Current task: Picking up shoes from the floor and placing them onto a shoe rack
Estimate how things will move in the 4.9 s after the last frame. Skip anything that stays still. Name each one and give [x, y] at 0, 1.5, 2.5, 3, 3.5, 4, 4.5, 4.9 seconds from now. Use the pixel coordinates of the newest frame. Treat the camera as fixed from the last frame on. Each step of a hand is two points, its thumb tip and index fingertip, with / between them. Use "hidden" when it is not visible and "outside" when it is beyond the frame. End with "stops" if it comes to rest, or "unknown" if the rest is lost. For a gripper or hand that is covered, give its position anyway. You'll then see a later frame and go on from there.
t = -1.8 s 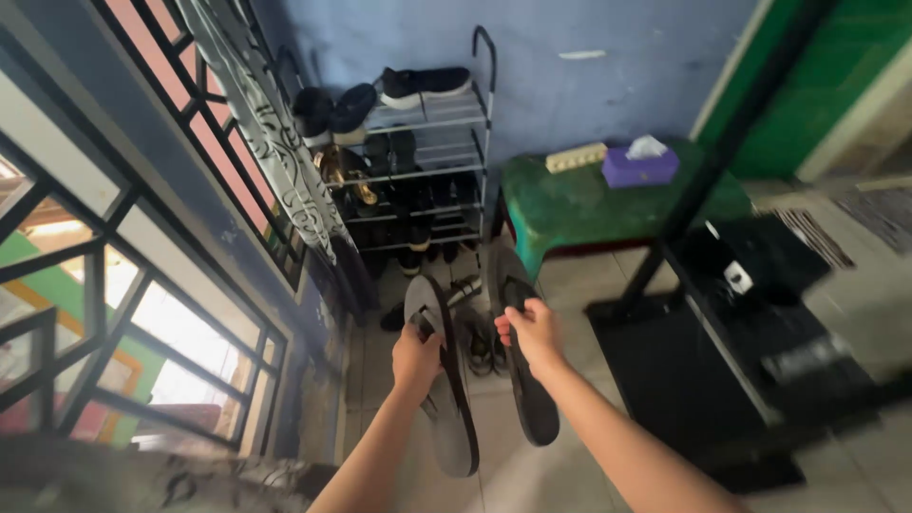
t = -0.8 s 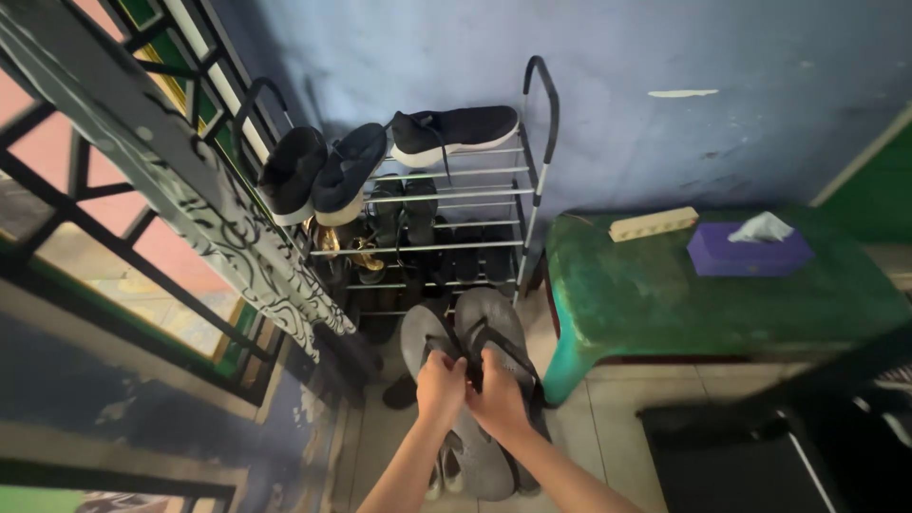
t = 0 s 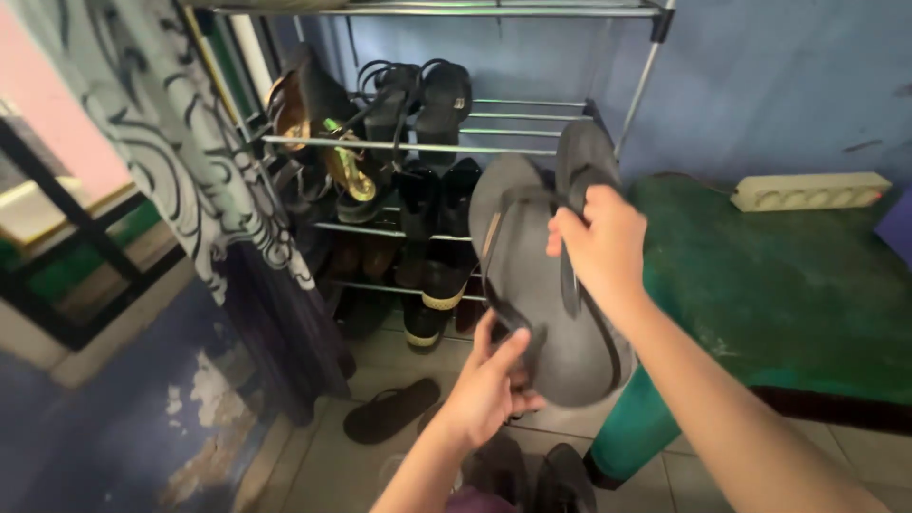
large dark flip-flop: [539, 282] [510, 154] [508, 128] [507, 122] [503, 116] stops
large dark flip-flop: [594, 214] [569, 135] [561, 107] stops
black and gold heeled shoe: [339, 143] [339, 143] [339, 143] [339, 143] [339, 143] [339, 143] [348, 128] [359, 114]
black and gold heeled shoe: [289, 111] [289, 111] [289, 111] [289, 111] [289, 111] [289, 111] [286, 88] [297, 79]
left hand: [523, 329]/[504, 305] [489, 161]/[477, 150] [484, 139]/[474, 138] [490, 139]/[477, 130] [361, 231]/[355, 221] [312, 172]/[297, 158] [331, 145]/[312, 119] [348, 122]/[326, 98]
right hand: [567, 219]/[574, 235] [534, 84]/[542, 107] [558, 167]/[553, 140] [551, 172]/[552, 138] [405, 234]/[411, 231] [311, 117]/[326, 112] [327, 81]/[348, 73] [331, 48]/[362, 41]

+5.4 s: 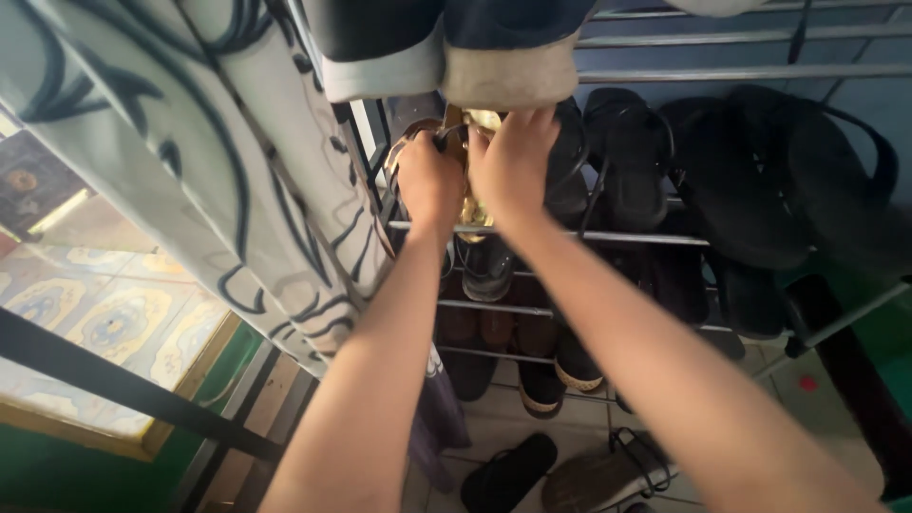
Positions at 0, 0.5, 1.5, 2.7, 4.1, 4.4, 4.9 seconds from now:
black and gold heeled shoe: [476, 171] [468, 166] [465, 180] [471, 187] [466, 189] [478, 192] [468, 201]
black and gold heeled shoe: [413, 143] [409, 143] [411, 159] [423, 158] hidden [438, 197] [434, 196]
left hand: [444, 146]/[441, 143] [424, 172]/[416, 148] [445, 176]/[420, 157] [446, 164]/[435, 145] [417, 133]/[358, 130] [468, 145]/[401, 132] [465, 188]/[429, 164]
right hand: [477, 132]/[517, 99] [478, 171]/[498, 159] [488, 162]/[501, 176] [475, 182]/[509, 193] [482, 185]/[500, 196] [493, 173]/[508, 187] [505, 206]/[507, 200]

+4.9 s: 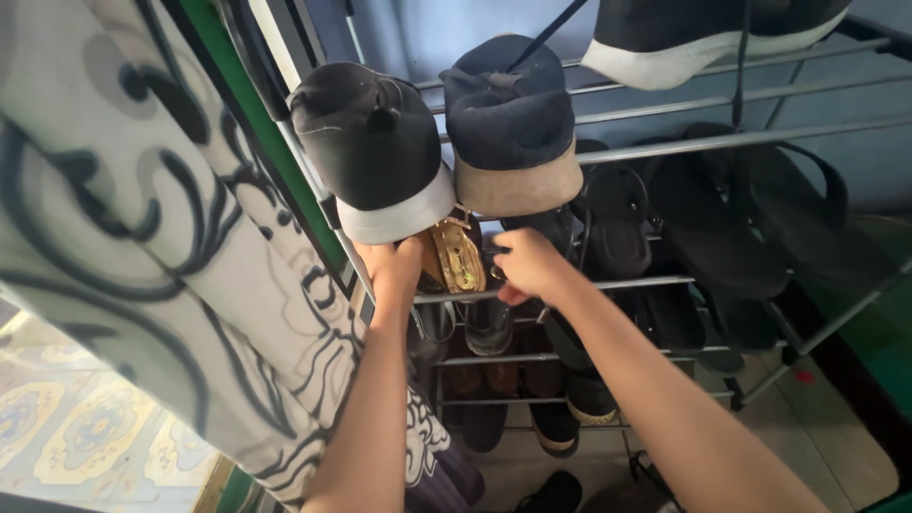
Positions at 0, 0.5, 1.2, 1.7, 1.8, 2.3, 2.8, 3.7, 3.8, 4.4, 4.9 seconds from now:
black and gold heeled shoe: [459, 254] [459, 255] [471, 256] [479, 241] [476, 240] [468, 221] [483, 230] [470, 232] [472, 233] [463, 238] [463, 238]
black and gold heeled shoe: [428, 256] [427, 249] [430, 242] [435, 239] [434, 240] [439, 228] [419, 238] [414, 238] [418, 240] [393, 245] [393, 245]
navy sneaker with beige sole: [512, 125] [512, 125] [512, 125] [512, 125] [512, 125] [512, 125] [512, 125] [512, 125] [512, 125] [512, 125] [492, 116]
left hand: [456, 246]/[418, 225] [461, 233]/[433, 216] [449, 260]/[430, 235] [469, 220]/[438, 218] [457, 222]/[434, 231] [434, 219]/[410, 214] [404, 267]/[383, 256] [440, 253]/[422, 238] [444, 251]/[426, 236] [434, 261]/[373, 246] [333, 106]/[349, 150]
right hand: [495, 255]/[495, 247] [461, 302]/[467, 267] [456, 300]/[468, 269] [457, 285]/[465, 266] [461, 294]/[465, 282] [443, 271]/[453, 188] [470, 263]/[477, 219] [456, 278]/[465, 244] [459, 279]/[468, 244] [547, 266]/[570, 236] [499, 218]/[497, 110]

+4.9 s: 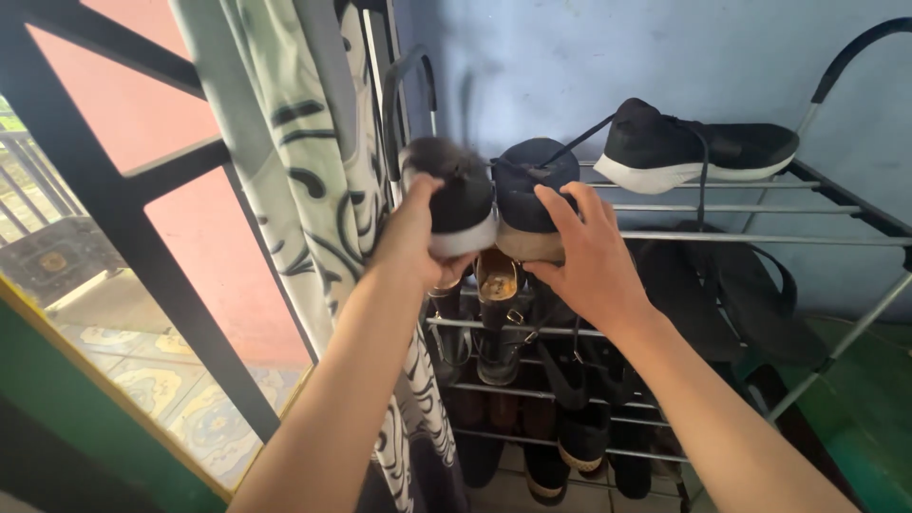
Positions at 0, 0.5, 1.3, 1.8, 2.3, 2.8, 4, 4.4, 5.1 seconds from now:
black sneaker with white sole: [453, 197] [497, 70] [563, 107] [630, 97] [689, 73] [731, 122] [710, 167] [801, 211] [790, 231]
black sneaker with white sole: [693, 148] [693, 148] [693, 148] [693, 148] [693, 148] [634, 194] [572, 172] [698, 182] [714, 186]
navy sneaker with beige sole: [534, 197] [456, 198] stops
left hand: [439, 178]/[435, 204] [473, 40]/[462, 76] [557, 97]/[534, 117] [659, 108]/[593, 125] [602, 109]/[553, 142] [636, 137]/[603, 182] [585, 213]/[533, 232] [700, 218]/[637, 228] [755, 199]/[678, 222]
right hand: [529, 267]/[539, 193] [456, 233]/[460, 171] [663, 115]/[624, 141] [660, 100]/[649, 132] [747, 90]/[733, 105] [819, 135]/[786, 142] [778, 199]/[765, 196] [870, 231]/[851, 233] [854, 250]/[859, 271]

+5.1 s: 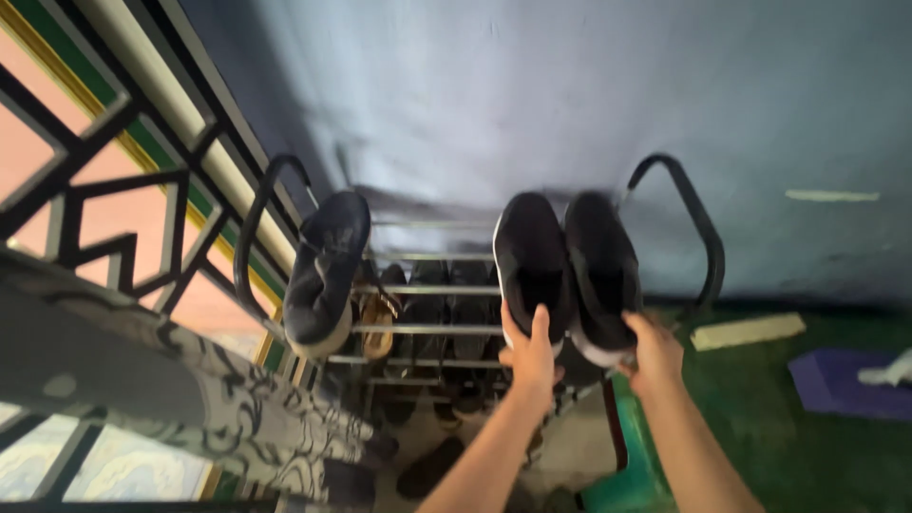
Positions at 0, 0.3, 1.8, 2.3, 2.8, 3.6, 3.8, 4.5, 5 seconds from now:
navy sneaker with beige sole: hidden [498, 465] [498, 465] [503, 452] [478, 452] [462, 453] [454, 432] [409, 274] [393, 261]
left hand: [541, 305]/[502, 300] [394, 311]/[348, 322] [451, 470]/[444, 471] [453, 462]/[444, 459] [451, 467]/[452, 446] [437, 447]/[435, 433] [419, 428]/[421, 412] [392, 317]/[383, 319] [376, 280]/[374, 293]
right hand: [626, 313]/[635, 317] [633, 309]/[644, 323] [512, 491]/[512, 463] [503, 469]/[490, 448] [501, 443]/[496, 434] [471, 462]/[475, 440] [462, 447]/[472, 419] [422, 262]/[443, 257] [417, 261]/[434, 251]

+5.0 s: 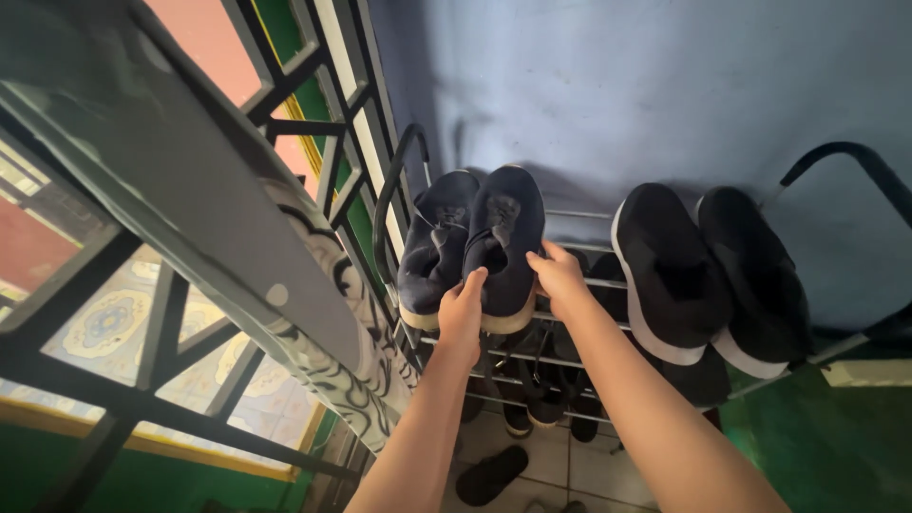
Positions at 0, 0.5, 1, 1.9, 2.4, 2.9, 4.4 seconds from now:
small black flip-flop: [492, 475] [492, 475] [492, 475] [492, 475] [487, 468] [509, 490] [528, 507]
left hand: [493, 262]/[479, 279] [514, 286]/[481, 291] [516, 337]/[456, 325] [469, 479]/[451, 488] [463, 472]/[452, 477] [470, 461]/[467, 460] [516, 491]/[500, 456]
right hand: [525, 250]/[541, 242] [524, 259]/[537, 253] [571, 296]/[573, 277] [539, 480]/[535, 484] [551, 482]/[546, 486] [536, 475]/[546, 467] [598, 418]/[602, 413]

